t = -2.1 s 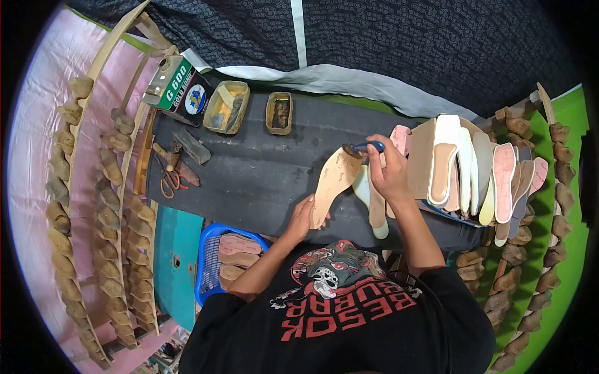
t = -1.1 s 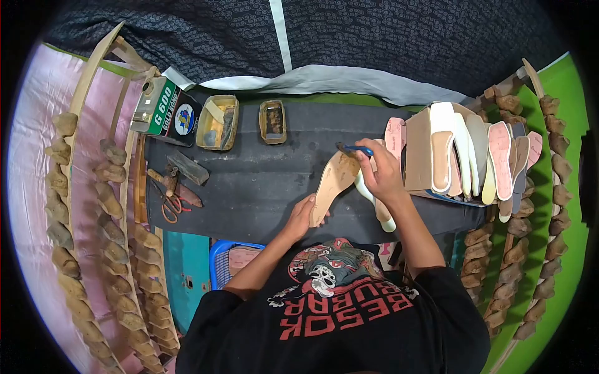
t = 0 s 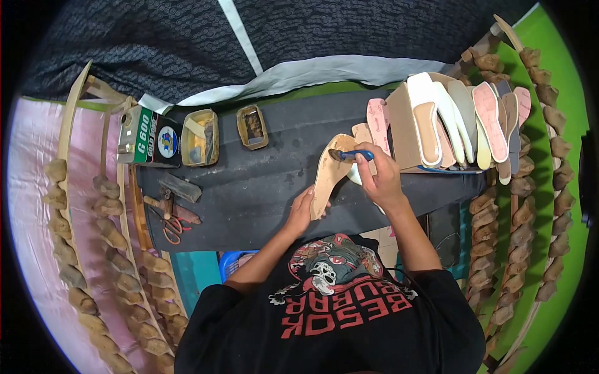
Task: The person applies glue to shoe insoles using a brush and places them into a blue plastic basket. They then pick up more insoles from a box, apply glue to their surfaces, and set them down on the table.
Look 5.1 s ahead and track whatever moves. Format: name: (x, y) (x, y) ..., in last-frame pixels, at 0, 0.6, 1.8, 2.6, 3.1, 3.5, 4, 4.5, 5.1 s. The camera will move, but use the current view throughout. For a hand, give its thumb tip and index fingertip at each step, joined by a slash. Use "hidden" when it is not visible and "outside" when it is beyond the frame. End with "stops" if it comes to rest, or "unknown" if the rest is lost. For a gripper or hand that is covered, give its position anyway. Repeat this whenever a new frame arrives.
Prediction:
tan shoe insole: (328, 174) (275, 181) (258, 175) (291, 163) (302, 164) (291, 168) (300, 168) stops
blue-handled glue brush: (352, 155) (265, 147) (248, 123) (313, 137) (330, 142) (306, 144) (314, 141) stops
left hand: (311, 189)/(324, 186) (263, 199)/(280, 195) (248, 196)/(266, 193) (276, 182)/(297, 182) (287, 183)/(308, 182) (277, 187)/(297, 186) (284, 185)/(305, 189) stops
right hand: (359, 155)/(361, 145) (270, 145)/(268, 136) (253, 121)/(251, 114) (323, 132)/(325, 124) (338, 142)/(340, 134) (316, 139)/(317, 133) (324, 137)/(325, 132) (322, 142)/(326, 134) (316, 141)/(321, 130)

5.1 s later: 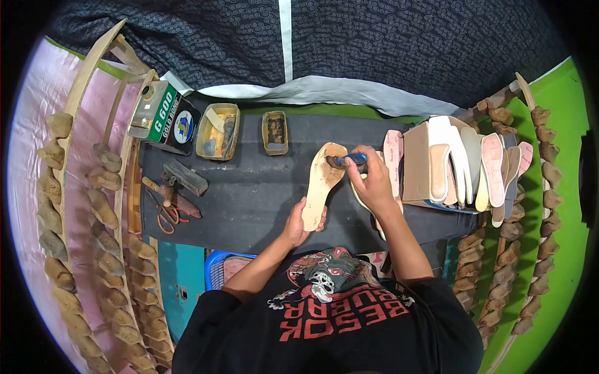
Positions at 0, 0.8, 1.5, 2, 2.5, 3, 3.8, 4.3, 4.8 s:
tan shoe insole: (322, 182) (322, 182) (324, 183) (324, 181) (324, 187) (327, 191) (341, 193) (351, 200) (343, 203)
blue-handled glue brush: (347, 161) (350, 162) (342, 178) (355, 167) (352, 166) (357, 165) (381, 167) (390, 171) (377, 183)
left hand: (304, 196)/(323, 204) (303, 198)/(323, 203) (304, 201)/(323, 191) (301, 197)/(323, 192) (302, 207)/(323, 198) (307, 211)/(325, 203) (323, 212)/(340, 202) (337, 218)/(349, 205) (328, 218)/(341, 204)
right hand: (348, 162)/(355, 153) (348, 167)/(351, 158) (339, 180)/(342, 170) (353, 167)/(358, 159) (348, 170)/(353, 161) (353, 166)/(357, 159) (378, 169)/(383, 163) (389, 172)/(391, 166) (375, 185)/(377, 176)

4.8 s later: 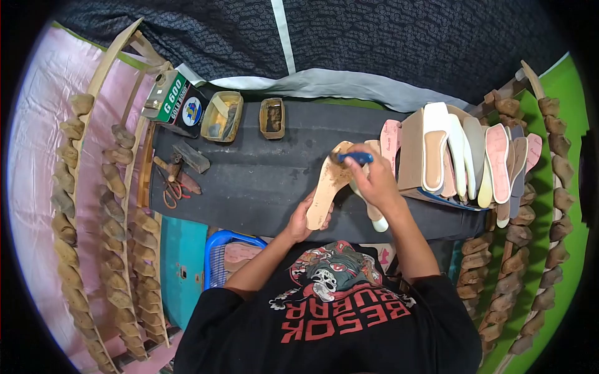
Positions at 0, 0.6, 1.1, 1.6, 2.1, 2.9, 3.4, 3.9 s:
tan shoe insole: (328, 184) (328, 174) (335, 174) (294, 173) (279, 174) (302, 157) (322, 165) (322, 168)
blue-handled glue brush: (352, 158) (355, 156) (362, 151) (302, 130) (275, 119) (325, 154) (333, 170) (335, 164)
left hand: (312, 197)/(327, 186) (308, 184)/(323, 170) (313, 184)/(329, 170) (279, 185)/(291, 170) (264, 189)/(279, 176) (283, 169)/(298, 157) (303, 176)/(316, 163) (302, 181)/(314, 168)
right hand: (350, 159)/(353, 151) (352, 158)/(356, 153) (359, 152)/(363, 147) (301, 133)/(302, 127) (274, 118)/(277, 114) (326, 154)/(327, 150) (335, 169)/(335, 163) (336, 166)/(338, 159)

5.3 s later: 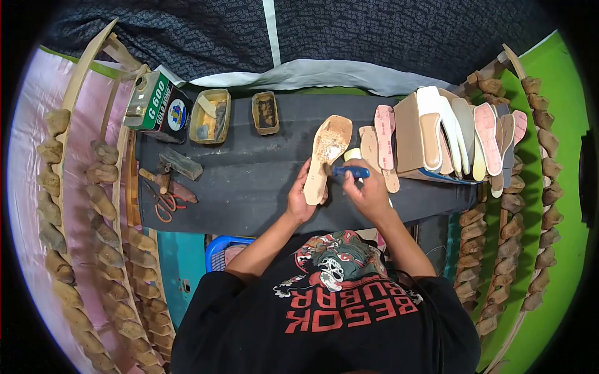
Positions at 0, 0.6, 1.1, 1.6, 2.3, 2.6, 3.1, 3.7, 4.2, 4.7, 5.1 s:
tan shoe insole: (325, 157) (328, 159) (324, 155) (330, 159) (337, 163) (333, 159) (330, 157) (329, 158) (306, 155) (291, 158) (280, 169)
blue-handled glue brush: (347, 171) (340, 171) (336, 182) (342, 176) (349, 165) (348, 165) (339, 178) (342, 173) (312, 167) (285, 117) (268, 120)
left hand: (306, 174)/(314, 156) (307, 179)/(317, 160) (304, 180)/(313, 157) (307, 181)/(317, 159) (316, 182)/(327, 163) (310, 181)/(320, 160) (311, 178)/(320, 157) (308, 178)/(318, 157) (290, 174)/(296, 153) (279, 178)/(284, 159) (269, 191)/(273, 173)
right hand: (348, 174)/(347, 167) (339, 176)/(343, 166) (337, 186)/(339, 173) (343, 180)/(345, 169) (347, 170)/(350, 159) (347, 170)/(349, 160) (339, 182)/(340, 171) (340, 175)/(343, 168) (313, 170)/(314, 161) (288, 120)/(288, 111) (270, 121)/(271, 114)

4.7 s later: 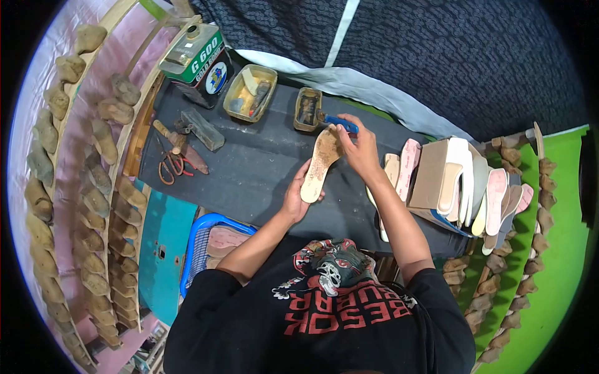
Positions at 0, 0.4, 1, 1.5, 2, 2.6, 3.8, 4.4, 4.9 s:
tan shoe insole: (322, 162) (307, 170) (339, 144) (367, 145) (371, 145) (370, 146) (369, 149) (377, 158) (375, 156)
blue-handled glue brush: (337, 122) (313, 118) (365, 170) (389, 184) (376, 196) (387, 186) (381, 194) (384, 200) (376, 209)
left hand: (305, 178)/(313, 160) (290, 187)/(297, 170) (323, 165)/(331, 148) (347, 163)/(354, 147) (350, 161)/(358, 145) (351, 162)/(359, 147) (350, 166)/(358, 149) (357, 173)/(367, 155) (355, 174)/(365, 155)
right hand: (340, 127)/(341, 118) (316, 120)/(318, 113) (369, 169)/(368, 163) (390, 189)/(393, 181) (377, 201)/(381, 191) (387, 190)/(391, 182) (382, 198)/(386, 189) (383, 205)/(388, 196) (376, 212)/(381, 202)

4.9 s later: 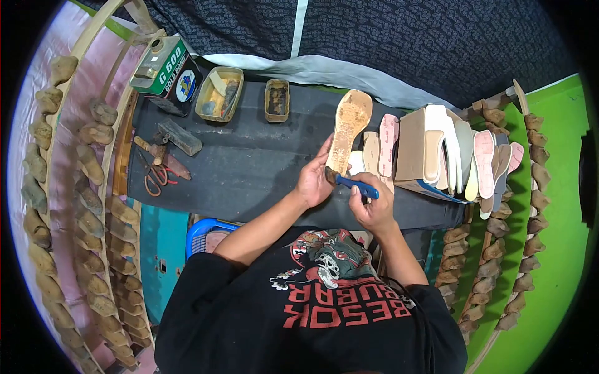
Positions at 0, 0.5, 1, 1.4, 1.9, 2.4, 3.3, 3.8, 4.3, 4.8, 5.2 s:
tan shoe insole: (346, 133) (337, 129) (338, 130) (342, 130) (341, 129) (340, 128) (344, 131) (350, 135) (356, 148) (313, 165) (280, 161)
blue-handled glue brush: (353, 184) (352, 180) (351, 177) (352, 173) (353, 169) (354, 166) (355, 154) (370, 144) (388, 123) (344, 118) (288, 98)
left hand: (328, 154)/(337, 134) (319, 152)/(329, 130) (323, 152)/(330, 130) (325, 154)/(333, 133) (324, 153)/(332, 132) (323, 149)/(330, 130) (322, 155)/(334, 138) (327, 158)/(338, 141) (336, 168)/(344, 151) (291, 186)/(299, 173) (256, 181)/(270, 170)
right hand: (354, 187)/(357, 176) (352, 182)/(355, 173) (350, 180)/(354, 170) (352, 174)/(356, 166) (353, 169)/(355, 162) (354, 165)/(356, 159) (356, 155)/(357, 150) (371, 147)/(373, 139) (391, 126)/(390, 120) (347, 119)/(348, 113) (291, 102)/(290, 93)

